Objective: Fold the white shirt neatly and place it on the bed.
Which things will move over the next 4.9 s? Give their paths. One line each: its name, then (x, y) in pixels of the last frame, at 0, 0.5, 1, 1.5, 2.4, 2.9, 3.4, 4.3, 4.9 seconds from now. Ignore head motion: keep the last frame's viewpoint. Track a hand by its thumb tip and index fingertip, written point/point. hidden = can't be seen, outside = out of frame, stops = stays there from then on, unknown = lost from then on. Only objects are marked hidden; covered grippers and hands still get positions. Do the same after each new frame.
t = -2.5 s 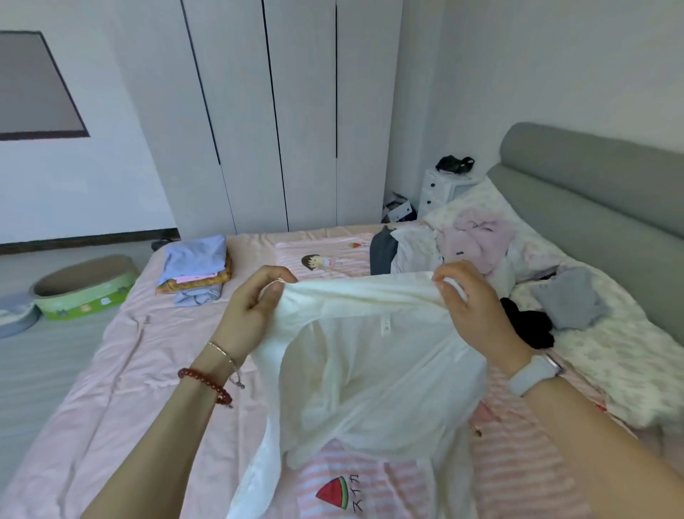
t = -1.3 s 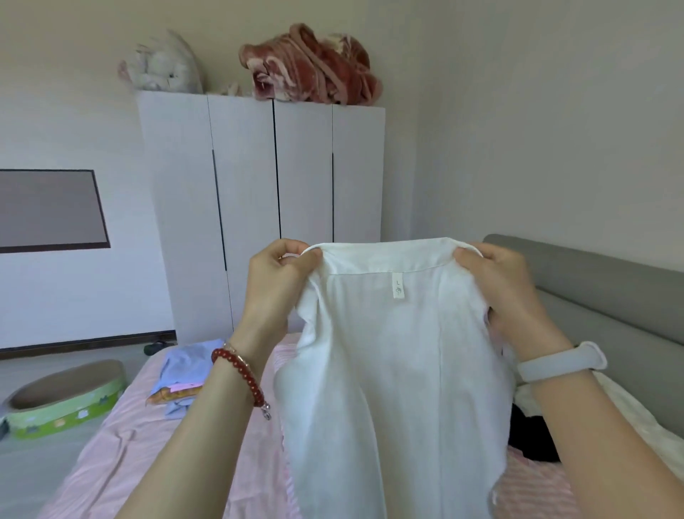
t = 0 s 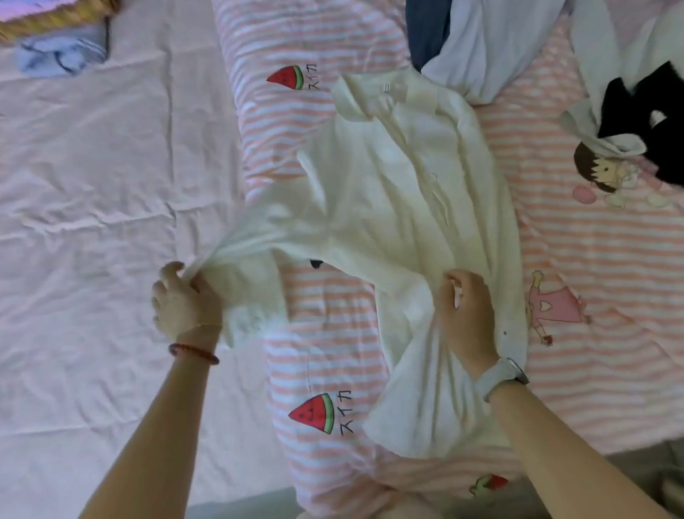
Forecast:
white button-up shirt: (417, 251) (412, 259) (392, 272) (374, 278) (409, 278) (398, 274) (419, 285) (389, 263) (373, 264)
left hand: (195, 280)/(174, 269) (406, 356)/(398, 351) (272, 354)/(270, 382) (229, 397)/(222, 403) (454, 358)/(445, 338) (426, 343)/(427, 357) (527, 304)/(518, 264) (384, 280)/(384, 282) (358, 313)/(358, 322)
right hand: (446, 283)/(444, 276) (465, 348)/(466, 348) (389, 360)/(388, 362) (397, 402)/(384, 392) (600, 355)/(593, 351) (512, 367)/(514, 379) outside (471, 349)/(465, 330) (474, 364)/(467, 358)

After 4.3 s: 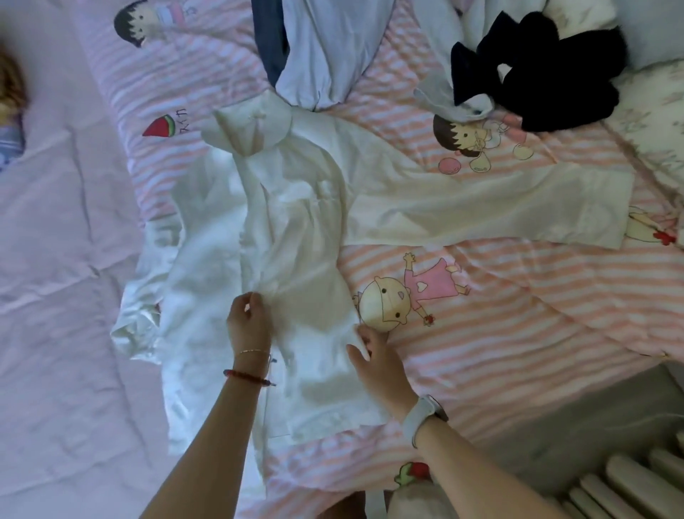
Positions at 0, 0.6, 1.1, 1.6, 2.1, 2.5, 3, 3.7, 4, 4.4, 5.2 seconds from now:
white button-up shirt: (267, 278) (247, 284) (254, 292) (270, 293) (274, 295) (278, 299) (278, 267) (285, 249) (281, 240) (287, 217) (350, 181)
left hand: (254, 297)/(262, 298) (238, 333)/(245, 341) (203, 337)/(215, 340) (276, 381)/(278, 388) (275, 348)/(253, 325) (297, 239)/(289, 213) (341, 220)/(335, 195) (272, 108)/(263, 112) (357, 137)/(352, 109) (471, 157)/(472, 137) (494, 102)/(491, 114)
right hand: (349, 345)/(351, 326) (348, 360)/(350, 354) (397, 355)/(392, 382) (440, 376)/(439, 385) (414, 354)/(426, 328) (377, 236)/(380, 203) (436, 188)/(426, 184) (405, 108)/(412, 101) (463, 143)/(459, 129) (602, 213)/(647, 213) (622, 214)/(614, 210)

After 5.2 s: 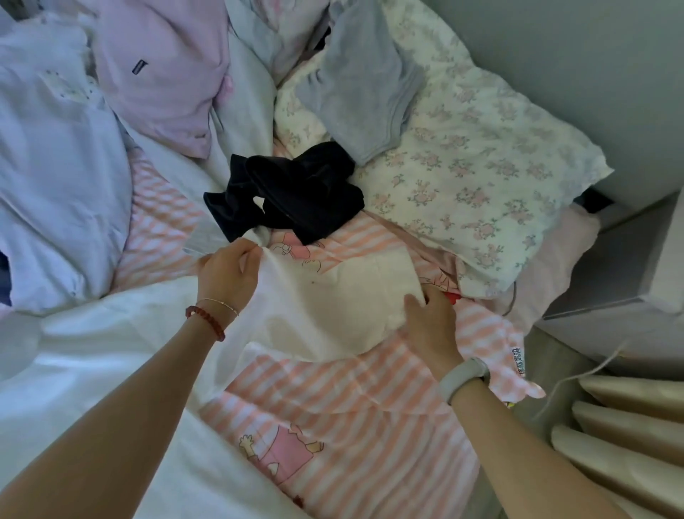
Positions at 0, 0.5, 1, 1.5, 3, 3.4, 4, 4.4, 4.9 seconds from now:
white button-up shirt: (107, 428) (104, 443) outside outside outside (188, 480) outside outside outside
left hand: (252, 246)/(257, 255) (299, 287)/(289, 257) (82, 375)/(122, 362) outside outside outside outside outside outside
right hand: (410, 294)/(403, 291) (458, 219)/(457, 220) (194, 320)/(199, 301) outside outside outside outside outside outside

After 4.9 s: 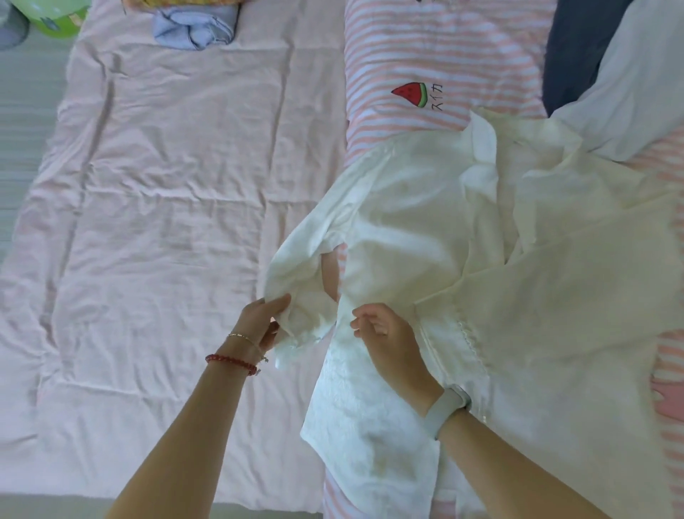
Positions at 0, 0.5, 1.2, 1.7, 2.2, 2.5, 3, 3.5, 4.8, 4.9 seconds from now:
white button-up shirt: (486, 326) (499, 329) (490, 317) (500, 315) (504, 314) (517, 307) (513, 298) (495, 298) (493, 274) (497, 273)
left hand: (291, 299)/(295, 300) (318, 239)/(321, 227) (431, 204)/(418, 214) (455, 197)/(454, 180) (447, 247)/(428, 212) (437, 247)/(444, 200) (446, 241)/(449, 181) (459, 231)/(455, 198) (471, 158)/(460, 146) (477, 145)/(465, 139)
right hand: (360, 317)/(350, 313) (420, 301)/(424, 302) (569, 344)/(561, 338) (620, 328)/(635, 318) (654, 303)/(639, 303) (678, 291)/(677, 286) (657, 291)/(645, 290) (564, 296)/(552, 272) (551, 167)/(560, 160) (567, 158)/(571, 156)

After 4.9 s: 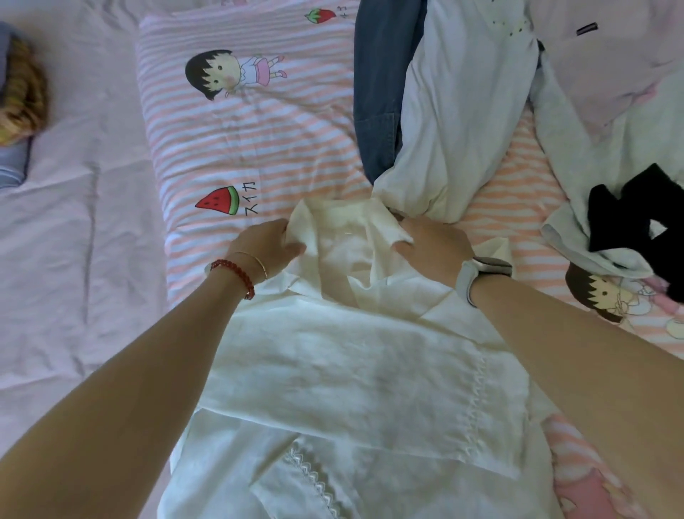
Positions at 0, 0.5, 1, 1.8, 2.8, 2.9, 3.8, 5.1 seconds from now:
white button-up shirt: (358, 391) outside outside (372, 514) (378, 467) (371, 462) (380, 445) (364, 435)
left hand: (301, 242)/(288, 237) (287, 478)/(286, 468) (300, 480)/(295, 424) (254, 387)/(253, 350) outside/(165, 494) outside/(174, 514) (173, 356)/(179, 353) (400, 433)/(381, 370)
right hand: (395, 234)/(403, 226) (487, 424)/(466, 407) (460, 468)/(436, 421) (482, 359)/(470, 327) (579, 512)/(574, 495) outside (407, 414)/(407, 368) (547, 357)/(537, 353)

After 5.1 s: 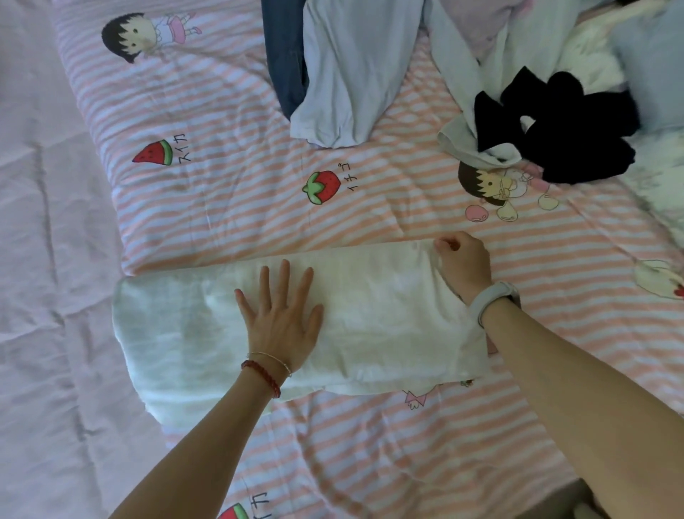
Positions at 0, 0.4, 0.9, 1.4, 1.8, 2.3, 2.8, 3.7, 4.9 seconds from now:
white button-up shirt: (305, 326) (297, 326) (283, 325) (281, 332) (284, 330) (225, 349) (219, 337) (227, 335) (218, 338)
left hand: (319, 306)/(307, 269) (373, 332)/(367, 294) (387, 342)/(376, 308) (368, 344)/(355, 316) (364, 344)/(359, 305) (195, 360)/(192, 336) (141, 350)/(135, 345) (140, 333)/(141, 336) (157, 303)/(140, 278)
right hand: (440, 239)/(436, 239) (451, 280)/(455, 298) (426, 304)/(433, 300) (430, 313)/(422, 307) (441, 305)/(438, 297) (256, 298)/(263, 315) (187, 324)/(185, 321) (248, 347)/(247, 312) (266, 315)/(268, 281)

